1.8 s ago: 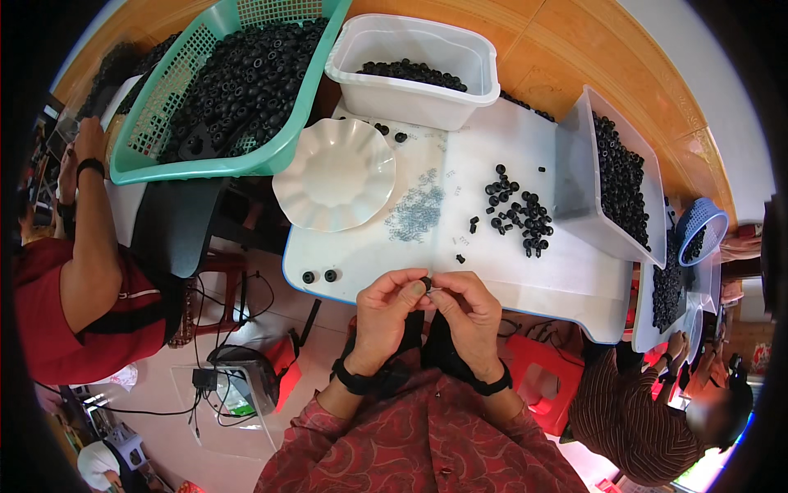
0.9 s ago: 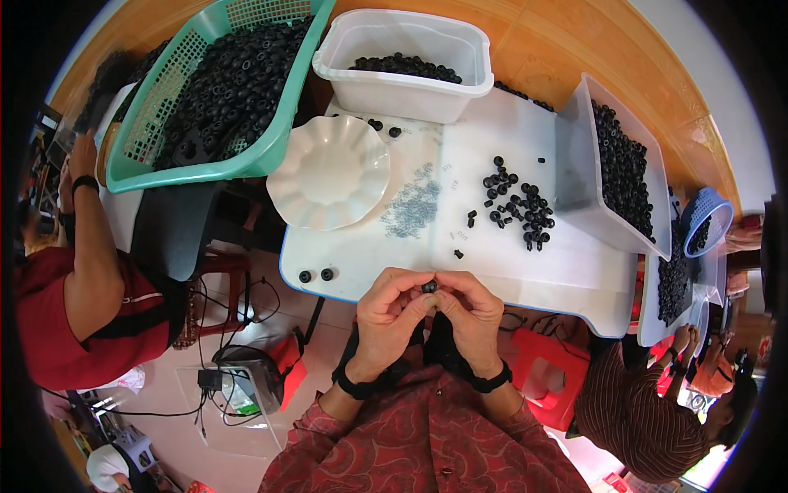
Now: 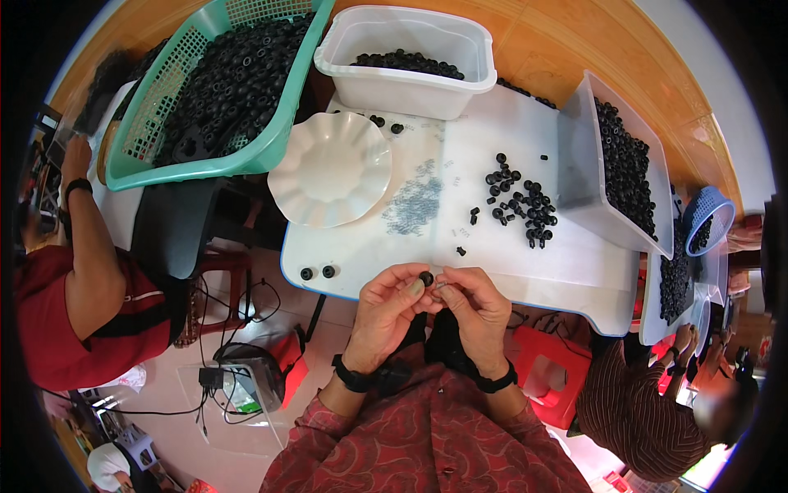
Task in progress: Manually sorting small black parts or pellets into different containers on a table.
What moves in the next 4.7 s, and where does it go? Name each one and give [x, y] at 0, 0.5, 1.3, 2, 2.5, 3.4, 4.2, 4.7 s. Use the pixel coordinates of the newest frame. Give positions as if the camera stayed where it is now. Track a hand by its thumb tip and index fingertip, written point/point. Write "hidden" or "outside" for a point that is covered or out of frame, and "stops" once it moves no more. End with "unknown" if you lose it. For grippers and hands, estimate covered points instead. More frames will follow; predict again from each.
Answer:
small black plastic plunger: [461, 250] [461, 250] [461, 250] [461, 250] [461, 250] [461, 251] [436, 281] [432, 285]
right hand: [447, 289]/[446, 273] [449, 291]/[447, 279] [447, 289]/[449, 275] [443, 290]/[446, 275] [446, 288]/[447, 276] [470, 262]/[473, 250] [444, 289]/[445, 277] [441, 291]/[439, 279]

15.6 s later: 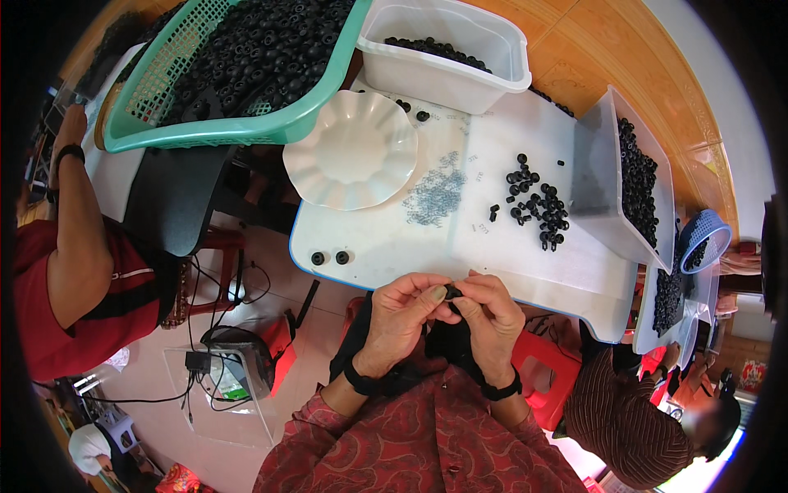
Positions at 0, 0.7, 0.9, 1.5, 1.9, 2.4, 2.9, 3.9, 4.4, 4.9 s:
round black plastic housing: [451, 292] [452, 297] [452, 298] [453, 295] [450, 295] [440, 293] [437, 293] [445, 311] [446, 316] [440, 317]
left hand: [437, 291]/[446, 280] [438, 295]/[450, 286] [439, 296]/[451, 287] [441, 296]/[448, 284] [439, 295]/[448, 286] [446, 299]/[445, 287] [441, 298]/[442, 284] [444, 323]/[448, 296] [439, 332]/[448, 304] [430, 323]/[449, 307]
right hand: [456, 300]/[461, 285] [455, 304]/[461, 292] [456, 305]/[462, 293] [456, 304]/[462, 292] [455, 303]/[460, 293] [446, 303]/[450, 292] [453, 304]/[454, 292] [418, 329]/[438, 285] [414, 332]/[439, 286] [418, 334]/[453, 282]

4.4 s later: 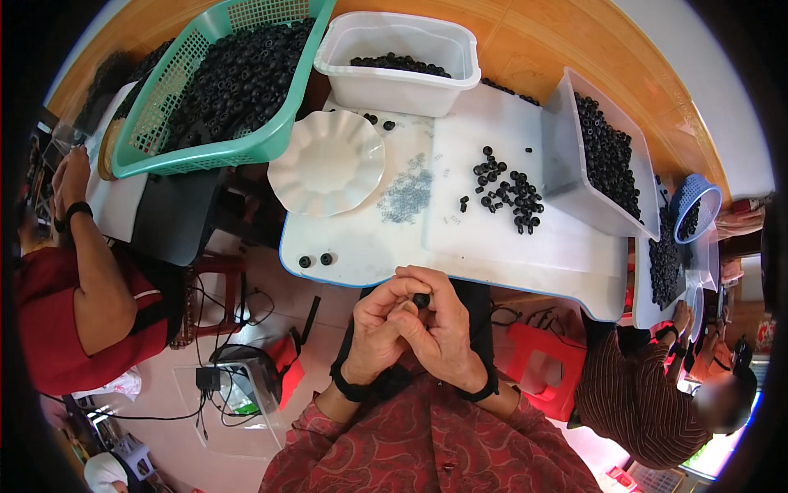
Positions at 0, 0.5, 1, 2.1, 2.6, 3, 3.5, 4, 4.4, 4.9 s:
round black plastic housing: [421, 299] [413, 299] [413, 293] [426, 298] [431, 295] [429, 294] [428, 296] [428, 293] [425, 292] [420, 283]
left hand: [415, 314]/[422, 289] [403, 305]/[422, 291] [396, 294]/[415, 280] [428, 305]/[426, 288] [434, 309]/[432, 279] [431, 304]/[429, 283] [428, 305]/[429, 285] [425, 300]/[428, 279] [421, 297]/[425, 280] [413, 288]/[417, 271]
right hand: [392, 317]/[411, 273] [395, 319]/[421, 266] [416, 306]/[421, 289] [435, 307]/[433, 296] [446, 296]/[441, 285] [444, 297]/[438, 286] [442, 298]/[437, 290] [443, 295]/[439, 286] [437, 298]/[437, 290] [433, 299]/[432, 284]

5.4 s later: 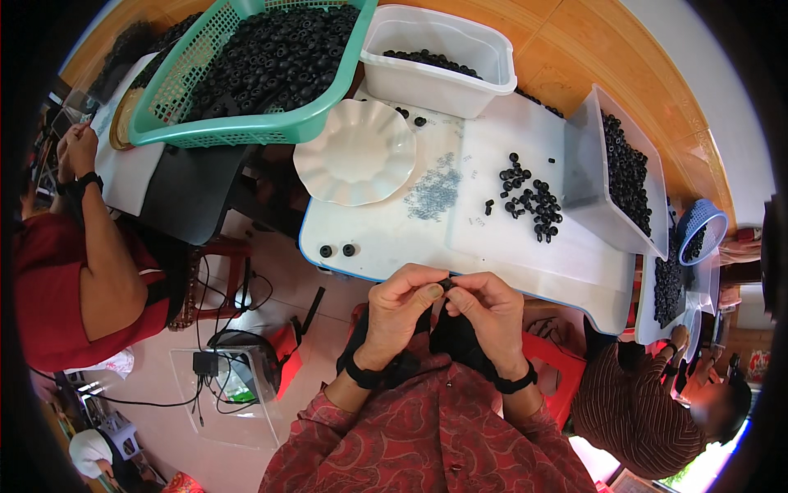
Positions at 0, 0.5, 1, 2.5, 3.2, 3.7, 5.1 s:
round black plastic housing: [445, 285] [445, 283] [446, 281] [436, 275] [441, 282] [443, 280] [453, 266]
left hand: [437, 289]/[443, 275] [439, 287]/[443, 272] [438, 286]/[443, 271] [426, 275]/[435, 265] [433, 278]/[444, 270] [433, 277]/[445, 266] [442, 264]/[456, 252]
right hand: [455, 292]/[454, 282] [453, 290]/[454, 283] [463, 280]/[460, 290] [454, 284]/[456, 285] [490, 240]/[491, 234] [486, 230]/[487, 226] [484, 237]/[491, 227]

